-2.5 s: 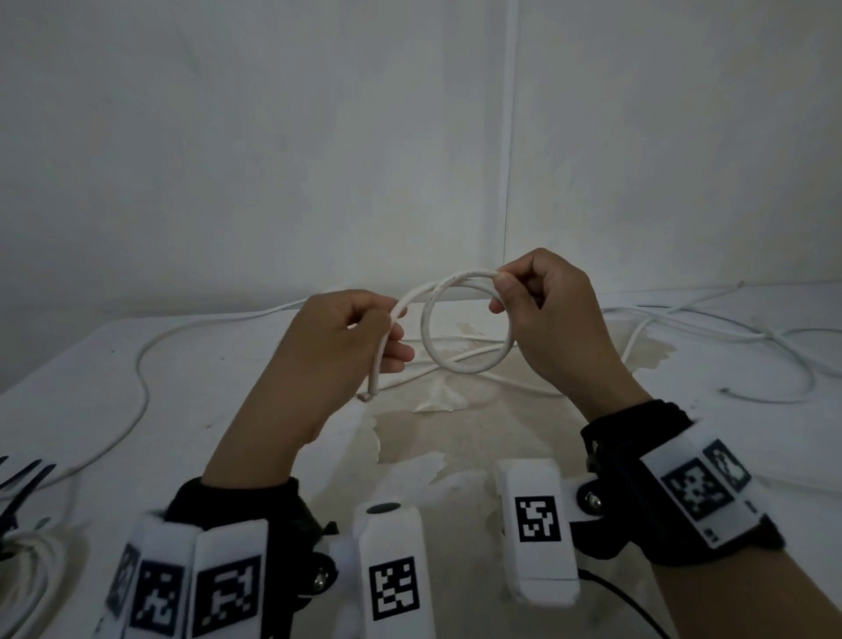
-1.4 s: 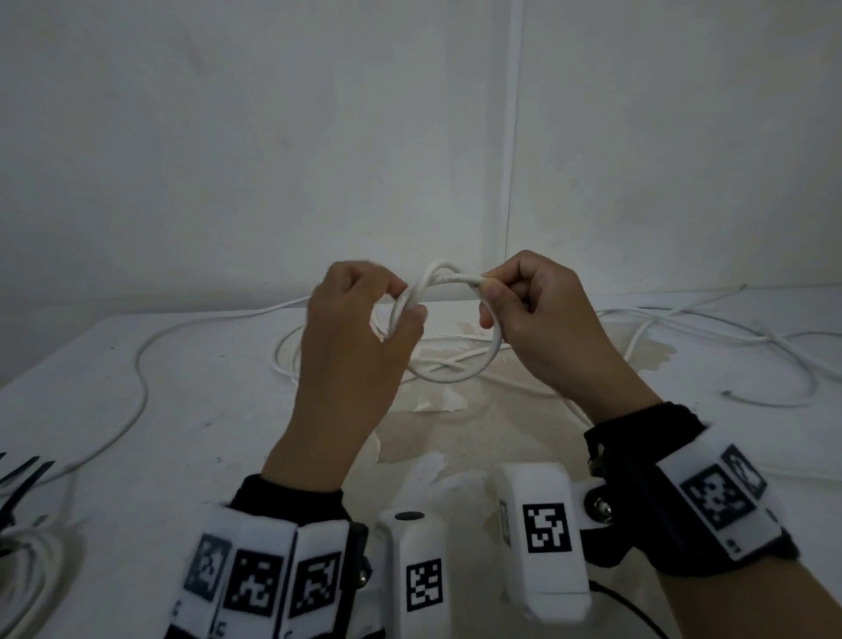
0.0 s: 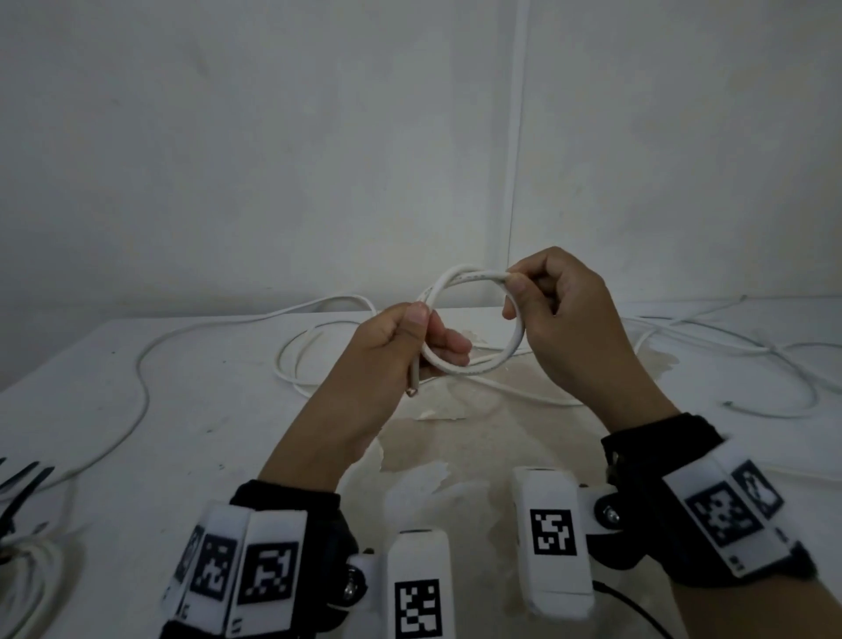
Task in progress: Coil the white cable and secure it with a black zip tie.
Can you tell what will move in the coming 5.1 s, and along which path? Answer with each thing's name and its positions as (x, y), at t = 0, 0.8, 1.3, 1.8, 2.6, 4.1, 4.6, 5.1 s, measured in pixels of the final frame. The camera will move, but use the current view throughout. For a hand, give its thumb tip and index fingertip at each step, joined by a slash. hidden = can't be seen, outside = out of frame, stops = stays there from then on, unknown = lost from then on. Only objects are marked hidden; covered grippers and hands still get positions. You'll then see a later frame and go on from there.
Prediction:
white cable: (467, 273) (456, 274) (365, 238) (367, 258) (444, 329) (450, 279) (349, 244) (334, 258)
left hand: (417, 302)/(449, 334) (405, 291)/(431, 322) (284, 259)/(311, 286) (308, 264)/(336, 298) (427, 320)/(440, 364) (409, 280)/(417, 326) (269, 250)/(286, 286) (275, 259)/(292, 292)
right hand: (502, 273)/(505, 285) (494, 278)/(490, 292) (517, 288)/(514, 294) (468, 337)/(471, 347) (433, 336)/(451, 335) (478, 277)/(460, 306) (488, 295)/(474, 289) (427, 353)/(430, 356)

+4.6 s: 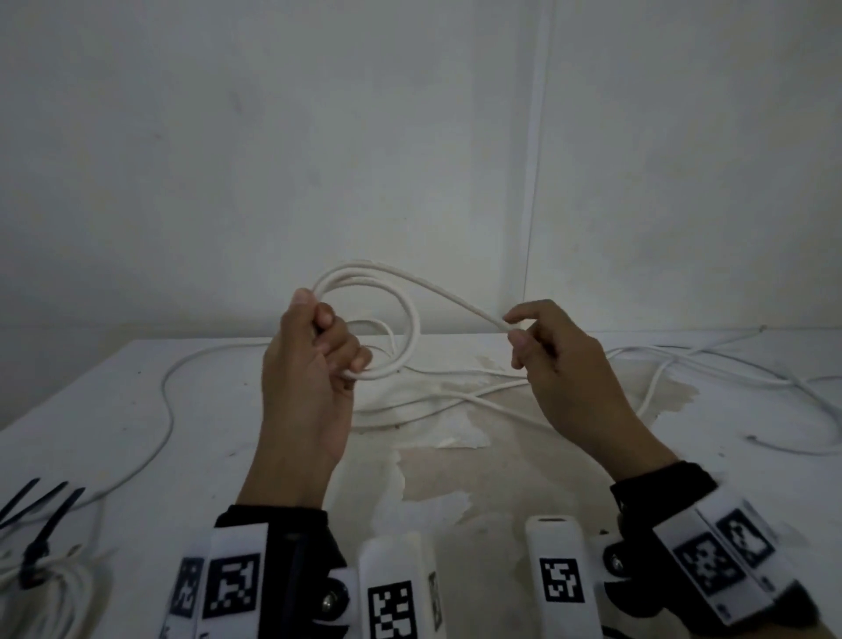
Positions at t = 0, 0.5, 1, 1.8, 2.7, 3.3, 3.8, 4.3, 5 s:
white cable: (382, 279) (367, 292) (400, 302) (464, 462) (467, 434) (470, 430) (475, 454) (486, 447) (481, 449)
left hand: (306, 284)/(323, 320) (312, 292)/(329, 325) (366, 296)/(387, 337) (458, 350)/(455, 399) (429, 313)/(417, 363) (424, 329)/(453, 365) (450, 322)/(461, 380) (438, 342)/(476, 388) (438, 339)/(473, 389)
right hand: (513, 328)/(499, 322) (453, 385)/(455, 387) (430, 393)/(437, 399) (457, 364)/(474, 370) (504, 305)/(472, 363) (491, 319)/(487, 358) (476, 334)/(490, 379) (499, 334)/(487, 357) (489, 339)/(491, 363)

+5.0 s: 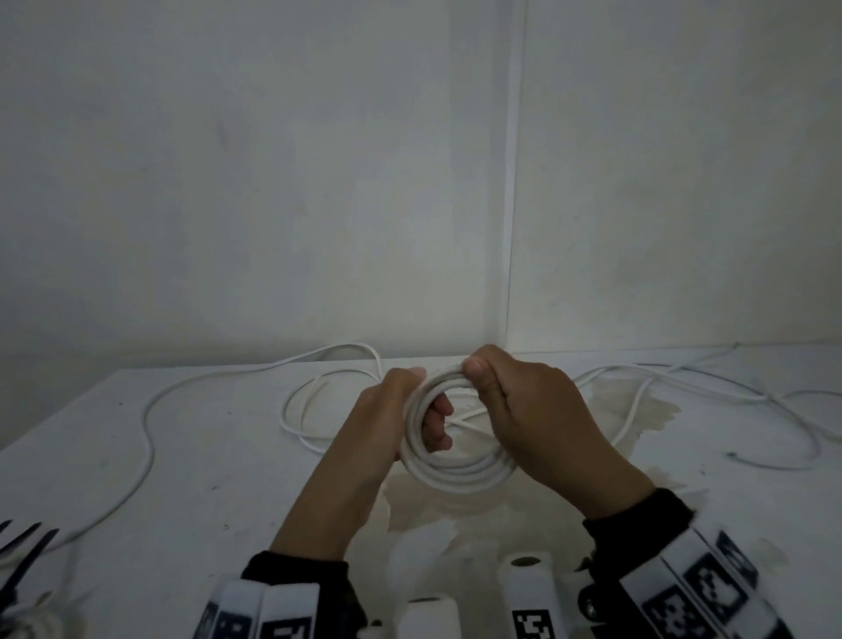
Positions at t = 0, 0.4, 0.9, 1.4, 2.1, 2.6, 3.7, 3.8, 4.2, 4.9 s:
white cable: (460, 477) (458, 479) (453, 470) (442, 465) (454, 471) (465, 472) (466, 490) (467, 482) (471, 480) (698, 619)
left hand: (418, 367)/(452, 416) (429, 353)/(431, 404) (417, 348)/(418, 399) (402, 342)/(403, 391) (416, 344)/(424, 398) (423, 347)/(442, 403) (423, 357)/(440, 409) (419, 355)/(436, 405) (402, 361)/(436, 406) (649, 372)/(668, 439)
right hand: (464, 367)/(470, 390) (479, 354)/(453, 372) (450, 380)/(444, 352) (441, 372)/(424, 380) (466, 350)/(442, 390) (465, 349)/(449, 379) (456, 364)/(435, 381) (471, 356)/(439, 374) (481, 345)/(451, 368) (679, 407)/(680, 477)

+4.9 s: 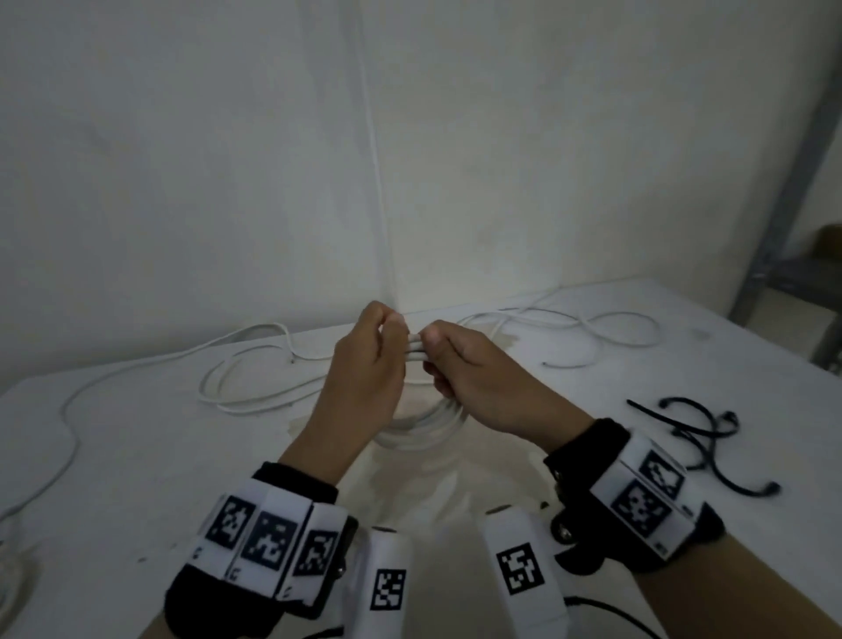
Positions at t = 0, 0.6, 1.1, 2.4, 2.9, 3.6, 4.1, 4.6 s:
white cable: (424, 432) (552, 480) (544, 468) (427, 449) (416, 453) (414, 457) (412, 459) (400, 461)
black zip tie: (697, 455) (697, 455) (654, 472) (429, 391) (422, 402) (381, 387) (389, 386) (374, 396)
left hand: (401, 304)/(406, 340) (508, 359)/(516, 399) (502, 356)/(508, 381) (378, 354)/(411, 352) (383, 336)/(420, 357) (375, 337)/(400, 374) (375, 342)/(389, 390) (378, 346)/(400, 386)
right hand: (418, 322)/(417, 361) (625, 399)/(623, 423) (640, 450)/(669, 477) (439, 392)/(475, 383) (433, 400)/(421, 400) (398, 403)/(401, 421) (403, 380)/(415, 411) (386, 363)/(396, 395)

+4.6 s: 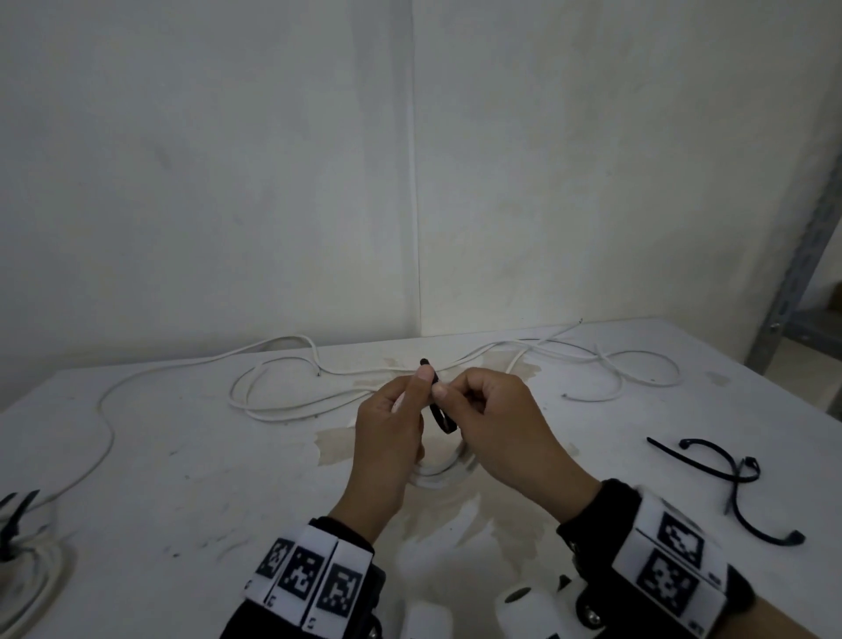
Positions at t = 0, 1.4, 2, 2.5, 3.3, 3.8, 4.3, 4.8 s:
white cable: (441, 477) (425, 502) (421, 506) (405, 494) (393, 441) (374, 443) (376, 448) (346, 453)
black zip tie: (439, 411) (419, 416) (424, 365) (385, 363) (369, 335) (352, 332) (352, 338) (330, 350)
left hand: (424, 366)/(445, 405) (410, 385)/(423, 401) (415, 393)/(424, 414) (373, 374)/(389, 410) (353, 404)/(380, 395) (345, 410)/(354, 402) (349, 415)/(357, 397) (314, 414)/(324, 403)
right hand: (432, 383)/(443, 413) (404, 364)/(406, 391) (405, 355)/(425, 381) (418, 354)/(408, 374) (420, 375)/(408, 390) (393, 438)/(379, 379) (394, 446)/(378, 384) (371, 416)/(350, 402)

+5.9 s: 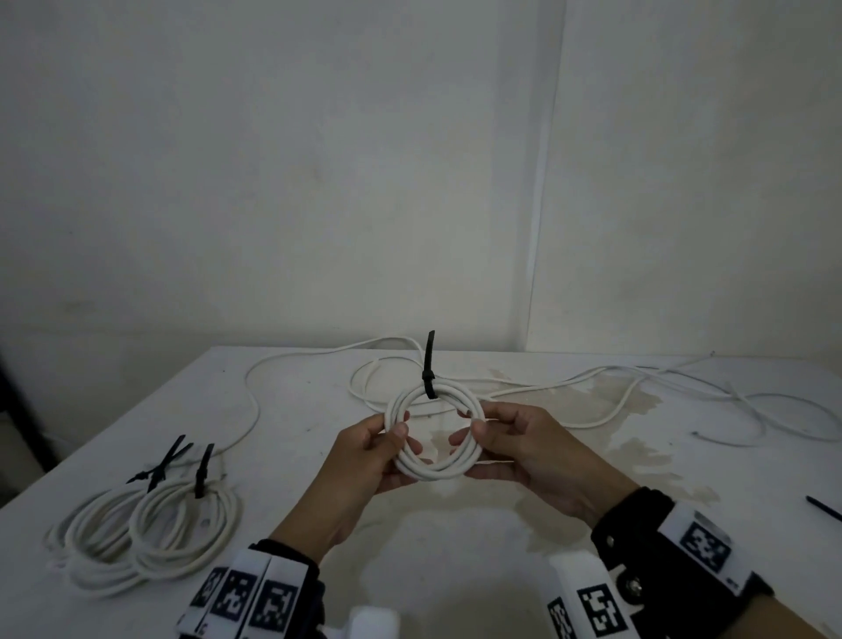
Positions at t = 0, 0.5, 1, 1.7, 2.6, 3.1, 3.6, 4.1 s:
white cable: (435, 469) (404, 476) (285, 527) (223, 520) stops
black zip tie: (429, 366) (399, 376) (286, 440) (238, 450) stops
white cable: (579, 426) (579, 426) (579, 426) (579, 426) (443, 391) (462, 365) (478, 353) (465, 348)
left hand: (402, 421)/(420, 423) (370, 427)/(383, 438) (245, 475)/(251, 498) (226, 438)/(216, 428) (374, 411)/(373, 382) (352, 389)/(343, 400) (335, 360)/(325, 383) (349, 329)/(344, 361)
right hand: (467, 422)/(453, 417) (438, 418)/(423, 406) (404, 443)/(415, 410) (433, 442)/(447, 415) (475, 402)/(472, 397) (519, 361)/(515, 360) (602, 377)/(598, 380) (513, 386)/(482, 423)

